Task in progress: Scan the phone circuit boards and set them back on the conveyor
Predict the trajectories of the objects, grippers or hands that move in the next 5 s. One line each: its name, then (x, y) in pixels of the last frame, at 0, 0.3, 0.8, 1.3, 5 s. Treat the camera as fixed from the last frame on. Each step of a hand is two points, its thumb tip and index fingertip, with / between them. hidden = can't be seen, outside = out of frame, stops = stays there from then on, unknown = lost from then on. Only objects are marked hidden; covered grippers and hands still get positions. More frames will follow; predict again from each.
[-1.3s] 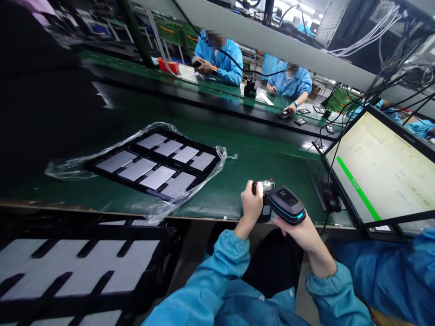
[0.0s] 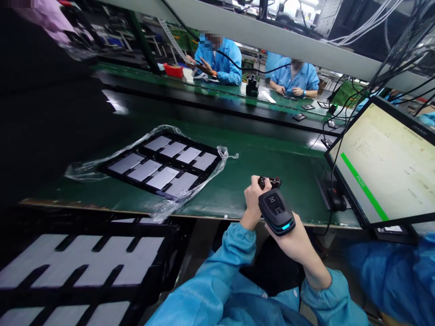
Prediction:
black handheld barcode scanner: (277, 212) (287, 191) (276, 177) (279, 180) (312, 286)
black phone with exposed circuit board: (270, 185) (260, 194) (308, 141) stops
left hand: (267, 178)/(263, 180) (266, 184)/(255, 171) (245, 162)/(245, 162) (216, 140)/(214, 138) unknown
right hand: (269, 228)/(271, 220) (279, 200)/(281, 196) (274, 179)/(270, 177) (274, 185)/(271, 182) outside

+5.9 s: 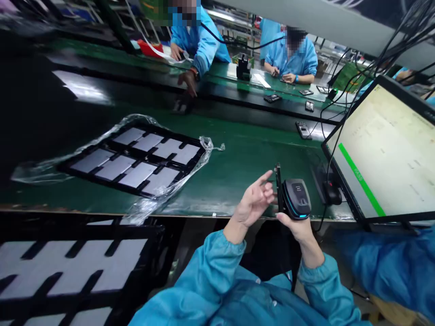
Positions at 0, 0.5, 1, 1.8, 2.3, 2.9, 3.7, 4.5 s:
black handheld barcode scanner: (296, 199) (301, 202) (270, 204) (263, 197) (268, 191) (278, 194) (285, 195) (285, 177)
black phone with exposed circuit board: (279, 189) (262, 193) (256, 182) (255, 176) (253, 179) (258, 181) (264, 176) (253, 191)
left hand: (269, 191)/(272, 174) (257, 175)/(260, 175) (251, 169)/(250, 166) (244, 170)/(250, 175) (245, 169)/(247, 175) (249, 172)/(250, 176) (257, 172)/(256, 173) (264, 174)/(260, 178)
right hand: (276, 214)/(278, 201) (282, 208)/(282, 210) (261, 216)/(266, 213) (256, 213)/(258, 201) (254, 208)/(260, 202) (263, 210)/(268, 211) (270, 211)/(276, 214) (282, 193)/(282, 187)

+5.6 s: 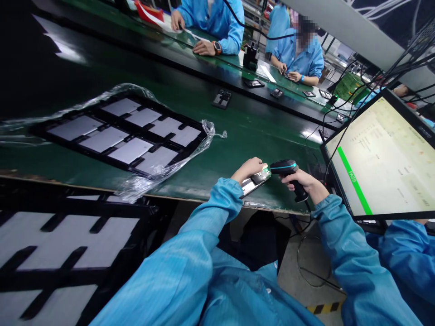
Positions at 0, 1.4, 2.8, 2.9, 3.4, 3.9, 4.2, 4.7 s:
black phone with exposed circuit board: (254, 181) (256, 180) (256, 181) (257, 181) (262, 180) stops

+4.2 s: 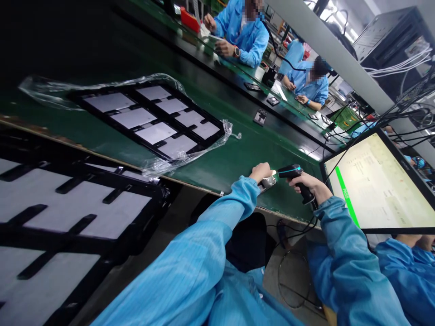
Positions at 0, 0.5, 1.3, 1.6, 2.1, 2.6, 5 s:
black handheld barcode scanner: (292, 173) (293, 173) (290, 176) (287, 176) (287, 173) (291, 170) (290, 164)
black phone with exposed circuit board: (268, 182) (267, 184) (264, 185) (264, 186) (265, 188) (266, 189) (321, 167)
left hand: (275, 172)/(269, 172) (275, 173)/(270, 175) (272, 191)/(271, 177) (271, 191)/(270, 176) (272, 190)/(271, 176) (265, 195)/(274, 176) unknown
right hand: (291, 186)/(290, 182) (293, 186)/(290, 183) (285, 184)/(288, 186) (283, 184)/(286, 187) (284, 183)/(284, 182) (286, 182)/(285, 180) (288, 171)/(284, 166)

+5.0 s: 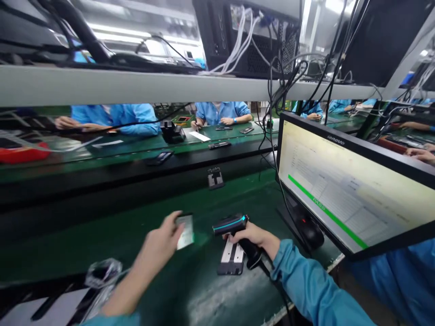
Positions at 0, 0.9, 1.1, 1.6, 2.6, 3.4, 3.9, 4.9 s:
black handheld barcode scanner: (232, 225) (254, 205) (257, 204) (264, 202) (273, 227) outside hidden (245, 312)
black phone with exposed circuit board: (232, 254) (232, 254) (232, 254) (248, 245) (259, 169) stops
black phone with exposed circuit board: (215, 177) (215, 177) (215, 177) (215, 177) hidden (213, 284) outside (220, 270)
flat silver phone battery: hidden (220, 235) (235, 232) (248, 245) (256, 167) hidden hidden hidden
right hand: (232, 243)/(226, 238) (249, 212)/(247, 213) (253, 211)/(251, 210) (260, 216)/(259, 210) (268, 244)/(263, 237) unknown

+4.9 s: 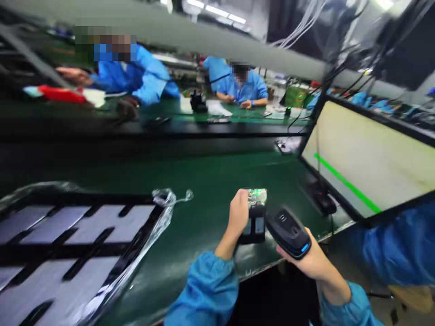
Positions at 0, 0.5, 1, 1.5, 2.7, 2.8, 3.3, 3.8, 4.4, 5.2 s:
black handheld barcode scanner: (288, 232) (276, 228) (283, 225) (269, 246) (265, 240) (266, 239) (274, 209) (256, 197) (255, 199) (253, 201)
black phone with exposed circuit board: (254, 216) (246, 207) (249, 208) (253, 204) (257, 202) (257, 201) (251, 218) (252, 230) stops
flat silver phone battery: hidden hidden hidden hidden hidden hidden hidden hidden (66, 217) (215, 196)
left hand: (245, 193)/(248, 204) (243, 196)/(246, 204) (244, 201)/(244, 202) (249, 200)/(243, 200) (252, 201)/(244, 199) (252, 201)/(243, 199) (254, 210)/(239, 188) (235, 197)/(238, 197) (79, 224)/(73, 221) (214, 196)/(209, 184)
right hand: (277, 253)/(281, 236) (261, 245)/(265, 234) (267, 242)/(275, 251) (266, 264)/(265, 254) (255, 257)/(261, 255) (256, 258)/(259, 254) (265, 221)/(264, 210) (258, 207)/(252, 204) (252, 206)/(249, 208) (253, 216)/(248, 213)

